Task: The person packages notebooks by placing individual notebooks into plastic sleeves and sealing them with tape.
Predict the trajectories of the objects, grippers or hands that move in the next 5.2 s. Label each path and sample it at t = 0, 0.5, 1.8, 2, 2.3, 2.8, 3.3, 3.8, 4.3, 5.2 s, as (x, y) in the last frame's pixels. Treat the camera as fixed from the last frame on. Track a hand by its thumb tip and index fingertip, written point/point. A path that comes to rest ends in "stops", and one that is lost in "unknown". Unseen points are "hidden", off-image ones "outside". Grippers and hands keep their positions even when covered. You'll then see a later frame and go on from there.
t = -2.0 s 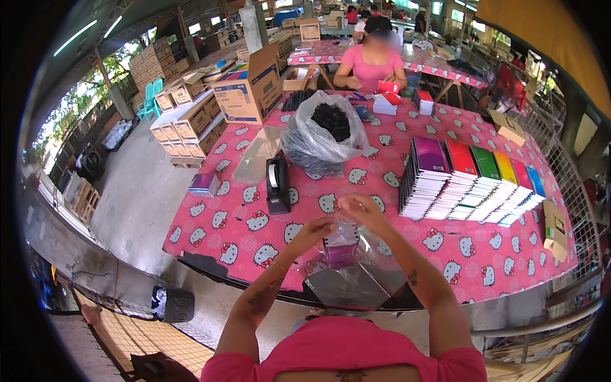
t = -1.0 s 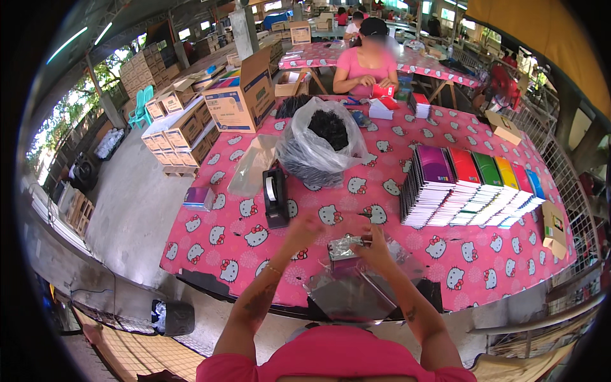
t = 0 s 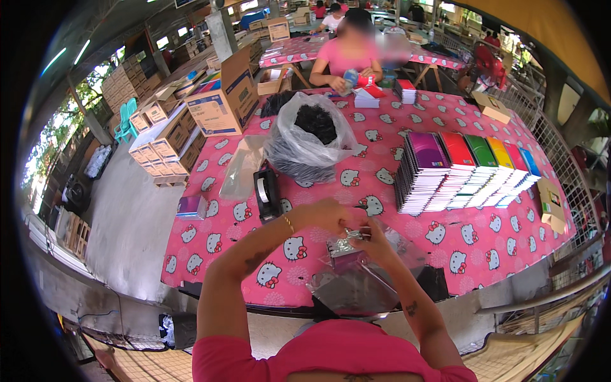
plastic-wrapped notebook pack with purple cover: (345, 252) (350, 249) (345, 275) (348, 275) (338, 265) (353, 259) (346, 252) (351, 262) (349, 258) (350, 255)
left hand: (340, 235)/(335, 229) (354, 252)/(346, 228) (265, 224)/(264, 223) (274, 234)/(272, 229) (327, 252)/(333, 243) (352, 250)/(353, 244) (341, 246)/(340, 227) (340, 256)/(343, 240) (346, 260)/(346, 250) (265, 216)/(265, 217)
right hand: (348, 242)/(356, 222) (365, 241)/(366, 234) (333, 267)/(333, 252) (334, 265)/(334, 251) (333, 268)/(334, 250) (359, 278)/(355, 260) (355, 247)/(355, 236) (357, 268)/(351, 243) (360, 261)/(357, 250) (359, 248)/(364, 237)

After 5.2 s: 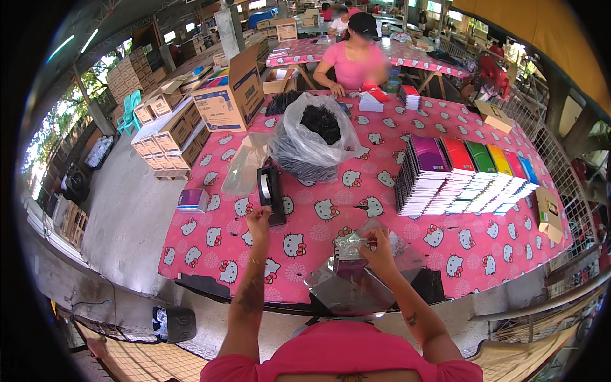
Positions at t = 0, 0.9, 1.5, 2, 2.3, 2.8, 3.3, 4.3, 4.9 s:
plastic-wrapped notebook pack with purple cover: (351, 254) (342, 257) (295, 235) (181, 193) (176, 195) (196, 193) stops
blue spiral notebook: (529, 171) (529, 171) (529, 171) (529, 171) (529, 171) (529, 171) (529, 171) (482, 254) (468, 263)
bunch of purple spiral notebooks: (430, 155) (430, 155) (430, 155) (430, 155) (430, 155) (430, 155) (430, 155) (452, 149) (443, 149)
left hand: (269, 212)/(269, 213) (345, 236)/(349, 238) (286, 248)/(275, 227) (176, 193)/(183, 200) (169, 204)/(173, 214) (181, 184)/(179, 183) (457, 236)/(459, 217) (458, 180)/(458, 156) (440, 171)/(425, 152)
right hand: (360, 248)/(365, 237) (357, 247)/(360, 235) (385, 239)/(378, 234) (545, 199)/(547, 174) (545, 186)/(546, 160) (585, 215)/(590, 189) (567, 190)/(571, 179) (479, 271)/(481, 262) (462, 147)/(471, 133)

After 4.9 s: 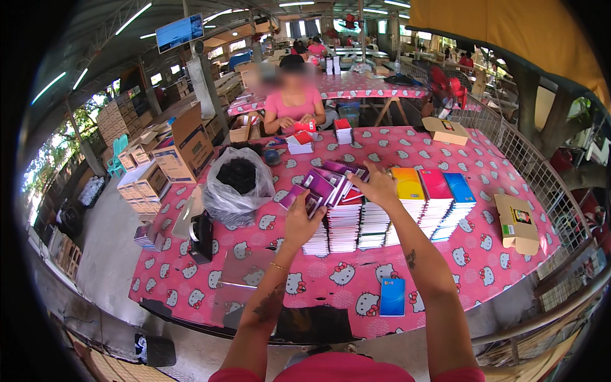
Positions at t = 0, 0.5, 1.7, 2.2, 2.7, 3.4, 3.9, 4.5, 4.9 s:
bunch of purple spiral notebooks: (322, 186) (291, 181) (309, 194) stops
yellow spiral notebook: (408, 183) (408, 183) (408, 183) (408, 183) (418, 186) (423, 304) stops
pink spiral notebook: (434, 184) (434, 184) (434, 184) (434, 184) (434, 184) (433, 186) (397, 299) (407, 294) hidden
green spiral notebook: (374, 186) (374, 186) (374, 186) (374, 186) (374, 186) (378, 184) (412, 256) (408, 299) (408, 299)
yellow spiral notebook: hidden hidden hidden hidden hidden (408, 186) (408, 186) (408, 202) (399, 289)
red spiral notebook: (351, 195) (351, 195) (351, 195) (346, 184) (353, 186) (353, 186) (353, 186) (347, 194) (384, 238)
left hand: (325, 209)/(309, 191) (305, 213)/(296, 198) (305, 202)/(301, 189) (354, 202)/(340, 177) (414, 207)/(417, 197) (382, 207)/(380, 188) (394, 286)/(403, 273) (338, 214)/(344, 202) (365, 240)/(373, 231)
right hand: (350, 180)/(369, 160) (278, 205)/(282, 183) (320, 236)/(326, 220) (406, 216)/(413, 192) (447, 228)/(456, 208) (436, 212)/(435, 198) (403, 301)/(404, 293) (410, 232)/(406, 221) (407, 292)/(409, 281)

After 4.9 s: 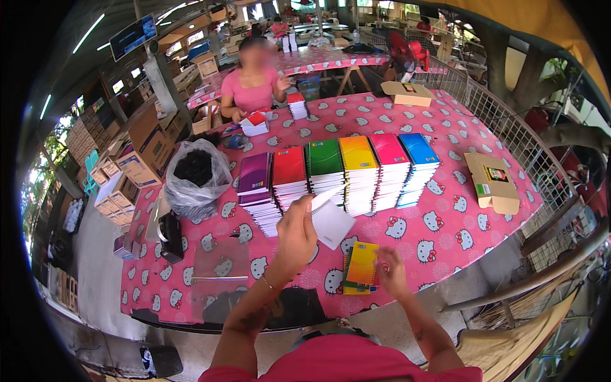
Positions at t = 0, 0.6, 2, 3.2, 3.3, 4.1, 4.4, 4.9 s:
red spiral notebook: (327, 212) (358, 266) hidden hidden hidden hidden hidden hidden
purple spiral notebook: hidden hidden (359, 266) (352, 255) (352, 255) (176, 252) hidden hidden
stack of mixed-color notebooks with blue cover: hidden hidden hidden (355, 266) (356, 266) (180, 269) (189, 282) (216, 298)
left hand: (311, 215)/(316, 205) (331, 179)/(326, 160) (356, 273)/(352, 248) (346, 264)/(338, 258) (346, 266)/(338, 260) (186, 282)/(174, 264) (196, 298)/(186, 275) (226, 314)/(212, 289)
right hand: (376, 264)/(376, 252) (406, 172)/(411, 147) (396, 234)/(406, 220) (361, 261)/(363, 260) (357, 261)/(360, 260) (229, 259)/(234, 245) (190, 296)/(190, 258) (211, 313)/(218, 282)

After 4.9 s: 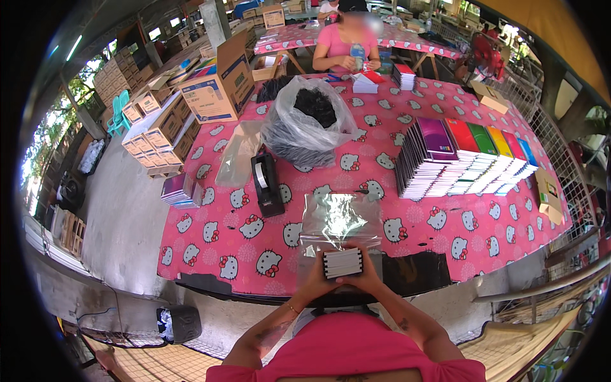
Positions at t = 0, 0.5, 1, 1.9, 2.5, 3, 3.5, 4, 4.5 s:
stack of mixed-color notebooks with blue cover: (343, 263) (350, 259) (354, 268) (350, 237) (350, 238) (345, 235) stops
clear plastic sleeve: (341, 236) (341, 236) (342, 234) (345, 242) (346, 241) (343, 244) (343, 238) (339, 237) (339, 222)
left hand: (348, 282)/(333, 252) (365, 279)/(348, 242) (355, 268)/(333, 248) (333, 218)/(327, 229) (334, 223)/(317, 237) (308, 234)/(311, 238) (307, 249)/(308, 245) (303, 242)/(305, 244) (303, 243)/(306, 243)
right hand: (337, 281)/(350, 243) (340, 277)/(347, 245) (351, 224)/(347, 217) (361, 291)/(353, 280) (371, 239)/(374, 224) (369, 242)/(365, 238) (374, 250)/(374, 240) (492, 360)/(422, 360) (377, 308)/(312, 262)

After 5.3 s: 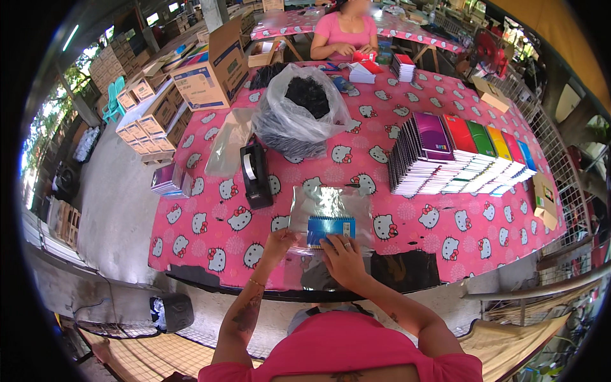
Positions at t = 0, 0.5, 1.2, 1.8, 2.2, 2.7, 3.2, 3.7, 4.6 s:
clear plastic sleeve: (329, 229) (330, 232) (330, 233) (331, 236) (331, 237) (330, 235) (329, 228) (330, 221) (334, 214)
left hand: (296, 236)/(298, 237) (290, 241)/(296, 242) (293, 225)/(299, 231) (291, 229)/(299, 234) (292, 227)/(298, 234) (293, 229)/(299, 236) (293, 229)/(298, 235) (294, 217)/(299, 223) (329, 185)/(330, 178)
right hand: (325, 257)/(324, 244) (346, 266)/(345, 260) (365, 233)/(368, 223) (334, 285)/(334, 264) (325, 289)/(322, 273) (325, 281)/(324, 275) (365, 206)/(370, 197) (353, 200)/(360, 189) (326, 246)/(325, 227)

